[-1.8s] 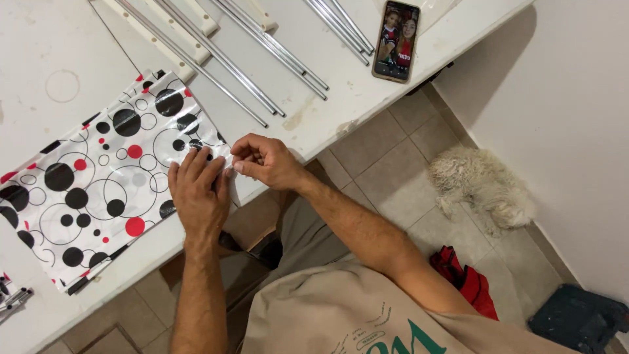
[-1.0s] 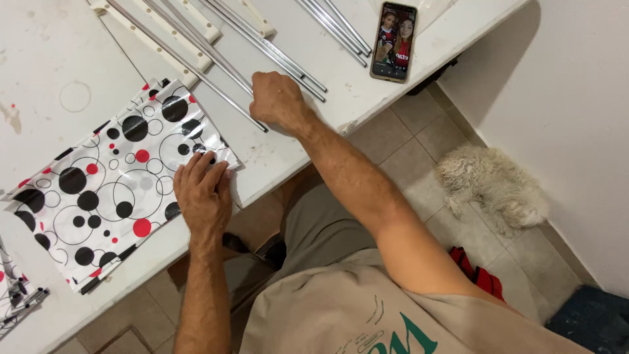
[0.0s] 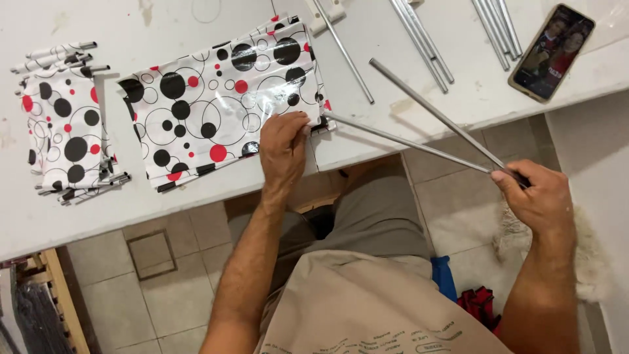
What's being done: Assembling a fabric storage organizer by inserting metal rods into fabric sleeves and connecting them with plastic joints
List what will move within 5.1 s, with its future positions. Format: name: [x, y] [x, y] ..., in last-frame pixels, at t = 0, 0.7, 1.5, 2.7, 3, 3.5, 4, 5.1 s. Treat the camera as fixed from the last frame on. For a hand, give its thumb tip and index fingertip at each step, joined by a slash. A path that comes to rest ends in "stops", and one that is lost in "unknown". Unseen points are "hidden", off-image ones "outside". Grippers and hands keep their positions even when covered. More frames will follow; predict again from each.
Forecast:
polka-dot fabric panel: [221, 110] [206, 114] [189, 100] [214, 100] [222, 98] [219, 102] [220, 96] [180, 118]
metal rod: [423, 148] [400, 144] [324, 125] [240, 144] [243, 152] [245, 151] [245, 151] [200, 175]
metal rod: [450, 123] [406, 121] [338, 97] [256, 88] [328, 40] [397, 93] [394, 96] [360, 65]
left hand: [308, 126]/[308, 119] [306, 146]/[306, 141] [266, 133]/[269, 126] [298, 125]/[301, 121] [305, 124]/[299, 120] [294, 53]/[294, 35] [292, 54]/[293, 35] [297, 61]/[303, 30]
right hand: [493, 173]/[503, 171] [475, 134]/[483, 133] [402, 122]/[404, 114] [337, 123]/[337, 115] [372, 103]/[371, 98] [439, 130]/[437, 120] [423, 121]/[423, 113] [389, 76]/[390, 68]

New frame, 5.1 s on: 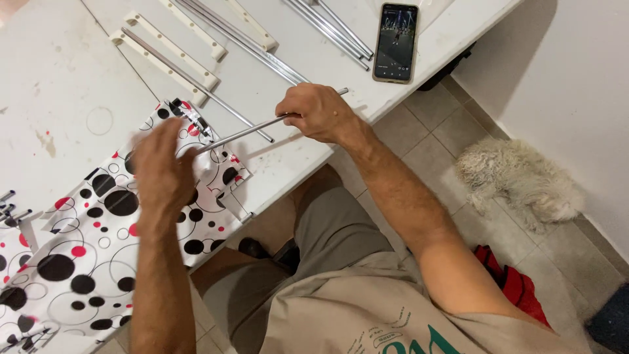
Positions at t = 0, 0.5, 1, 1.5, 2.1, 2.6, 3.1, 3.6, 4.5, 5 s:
polka-dot fabric panel: [98, 258] [145, 235] [154, 216] [168, 197] [172, 205] [165, 225] [155, 224] [168, 236] [152, 217] [144, 259]
metal rod: [147, 295] [165, 278] [197, 249] [206, 243] [214, 241] [217, 249] [207, 249] [213, 260] [189, 249] hidden
metal rod: [251, 130] [237, 137] [206, 134] [158, 149] [164, 156] [145, 182] [137, 186] [151, 192] [124, 176] [134, 216]
white plastic connector bar: [174, 49] [174, 49] [174, 49] [174, 49] [174, 49] [175, 51] [220, 85] [253, 105] [249, 158] [347, 71]
left hand: [195, 148]/[186, 122] [162, 168]/[164, 170] [193, 145]/[192, 148] [216, 127]/[220, 132] [208, 132]/[214, 130] [182, 146]/[183, 142] [180, 140]/[178, 140] [204, 154]/[199, 158] [179, 136]/[176, 138] [207, 177]/[192, 173]
right hand: [286, 122]/[283, 116] [283, 123]/[278, 117] [276, 104]/[279, 95] [258, 121]/[243, 111] [261, 119]/[251, 101] [216, 82]/[208, 73] [262, 114]/[263, 105] [276, 129]/[264, 120] [268, 153]/[256, 129] [339, 98]/[356, 76]

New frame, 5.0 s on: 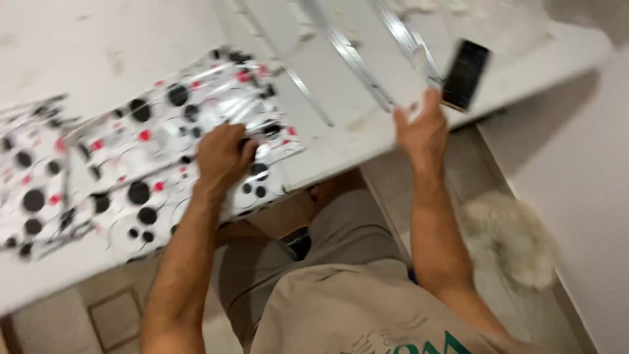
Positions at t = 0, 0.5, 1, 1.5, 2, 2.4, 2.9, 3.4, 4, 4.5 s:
polka-dot fabric panel: [182, 202] [188, 203] [189, 200] [179, 189] [191, 242] [194, 253] [178, 257] [145, 218] [160, 184] [165, 192]
metal rod: hidden hidden hidden hidden [206, 222] [208, 230] [187, 237] [123, 175] [164, 139] [166, 146]
metal rod: [187, 159] [187, 160] [186, 155] [172, 144] hidden hidden hidden [189, 245] [175, 211] [178, 235]
white plastic connector bar: [429, 88] [479, 88] [402, 123] [361, 138] [330, 192] [323, 215] [321, 223] [276, 161] [268, 160] [271, 165]
smartphone: [465, 75] [462, 79] [360, 117] [314, 127] stops
left hand: [263, 145]/[248, 138] [262, 151]/[246, 136] [269, 161]/[249, 123] [248, 141]/[231, 113] [267, 184]/[270, 178] [271, 193]/[271, 187] [265, 201]/[267, 197] [221, 136]/[219, 142] [256, 198]/[251, 186] [265, 236]/[262, 235]
right hand: [402, 112]/[423, 98] [444, 101]/[503, 80] [372, 148]/[415, 113] [338, 162]/[376, 123] [335, 175]/[326, 164] [322, 192]/[310, 159] [320, 203]/[310, 171] [287, 210]/[296, 166] [281, 206]/[285, 169] [284, 217]/[287, 188]

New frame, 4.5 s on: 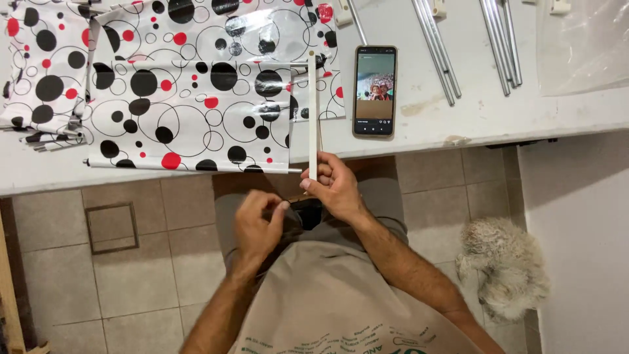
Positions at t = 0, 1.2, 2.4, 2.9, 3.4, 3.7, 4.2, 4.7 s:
polka-dot fabric panel: [189, 116] [178, 139] [180, 124] [201, 89] [214, 79] [219, 75] [228, 79] [199, 98]
metal rod: [201, 64] [191, 81] [179, 46] [253, 45] [334, 44] [336, 43] [340, 49] [210, 154]
metal rod: [192, 166] [188, 188] [187, 189] [117, 101] [129, 84] [138, 80] [135, 74] [202, 30]
white plastic connector bar: [313, 120] [309, 111] [321, 106] [274, 138] [244, 129] [246, 126] [241, 129] [53, 106]
left hand: [281, 194]/[278, 191] [293, 170]/[300, 183] [300, 180]/[314, 190] [216, 152]/[204, 129] [192, 109]/[201, 105] [196, 105]/[202, 102] [178, 98]/[185, 103] [103, 31]/[110, 35]
right hand: [306, 180]/[316, 150] [326, 154]/[323, 123] [328, 170]/[325, 150] [323, 136]/[344, 99] [303, 84]/[304, 76] [304, 85]/[303, 73] [300, 94]/[297, 91] [275, 178]/[274, 152]

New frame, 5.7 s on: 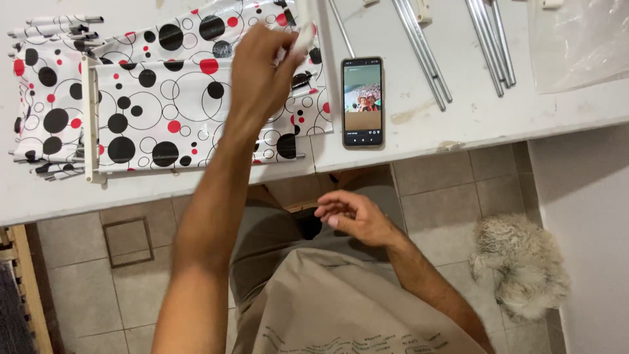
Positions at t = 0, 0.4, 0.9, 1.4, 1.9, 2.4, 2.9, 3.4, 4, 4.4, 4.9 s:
polka-dot fabric panel: [192, 113] [192, 113] [194, 115] [173, 124] [173, 126] [181, 126] [178, 115] [186, 119] [189, 126] [184, 132] [183, 132]
metal rod: [200, 166] [200, 166] [206, 167] [191, 181] [192, 182] [200, 183] [188, 170] [195, 171] [197, 179] [192, 187] [195, 188]
metal rod: [201, 61] [201, 61] [196, 62] [171, 66] [171, 68] [177, 70] [175, 61] [180, 64] [186, 72] [185, 80] [181, 75]
white plastic connector bar: [90, 120] [90, 120] [88, 124] [59, 136] [56, 141] [72, 149] [70, 130] [78, 133] [79, 135] [75, 142] [77, 150]
white plastic connector bar: [305, 29] [330, 156] [336, 172] [300, 115] [297, 116] [298, 110] [285, 101] [291, 103] [289, 116] [295, 119] [298, 110]
left hand: [308, 62]/[293, 70] [304, 225]/[305, 210] [267, 61]/[267, 59] [250, 57]/[249, 61] [251, 55]/[252, 62] [250, 52]/[253, 64] [274, 144]/[271, 141] [297, 169]/[294, 149] [300, 173]/[295, 161] [300, 175]/[293, 169] [293, 169]/[293, 166]
right hand: [328, 218]/[318, 200] [338, 142]/[320, 124] [330, 147]/[333, 110] [294, 86]/[298, 55] [290, 88]/[295, 56] [287, 83]/[294, 46] [340, 210]/[335, 178] [335, 239]/[331, 230] [296, 186]/[307, 172] [301, 181]/[309, 142] [303, 159]/[310, 127]

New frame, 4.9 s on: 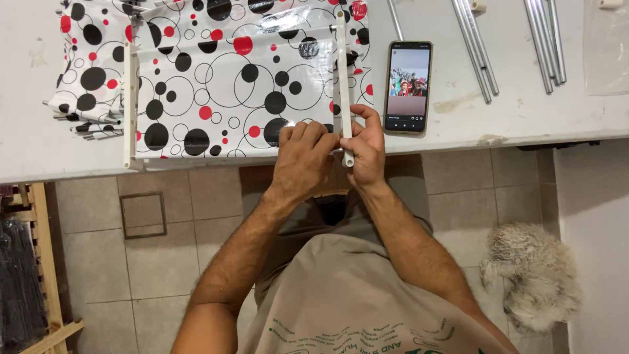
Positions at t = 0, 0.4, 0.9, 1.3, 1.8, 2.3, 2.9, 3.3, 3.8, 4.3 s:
polka-dot fabric panel: [234, 98] [231, 103] [232, 102] [233, 104] [230, 104] [235, 108] [234, 107] [235, 108] [236, 105] [266, 112]
metal rod: [236, 157] [234, 159] [235, 159] [236, 161] [232, 160] [241, 166] [240, 166] [239, 166] [243, 162] [274, 178]
metal rod: [236, 40] [233, 45] [234, 47] [235, 50] [231, 50] [231, 49] [229, 52] [229, 56] [230, 45] [254, 50]
white plastic connector bar: [130, 105] [123, 112] [121, 114] [120, 119] [115, 124] [125, 130] [121, 134] [120, 135] [128, 121] [147, 121]
white plastic connector bar: [345, 88] [345, 90] [347, 91] [349, 92] [346, 91] [349, 83] [349, 84] [349, 87] [347, 82] [382, 95]
left hand: [335, 147]/[335, 144] [342, 147]/[341, 145] [339, 145]/[340, 144] [343, 146]/[345, 141] [347, 149]/[351, 140] [345, 145]/[348, 137] [341, 145]/[350, 137] [342, 145]/[351, 132] [340, 146]/[344, 143] [152, 174]/[155, 171]
right hand: [343, 139]/[353, 108] [349, 129]/[355, 109] [352, 129]/[356, 110] [354, 125]/[355, 106] [355, 124]/[359, 101] [357, 123]/[362, 100] [357, 123]/[363, 103] [355, 124]/[363, 107] [348, 128]/[360, 110] [379, 144]/[374, 126]

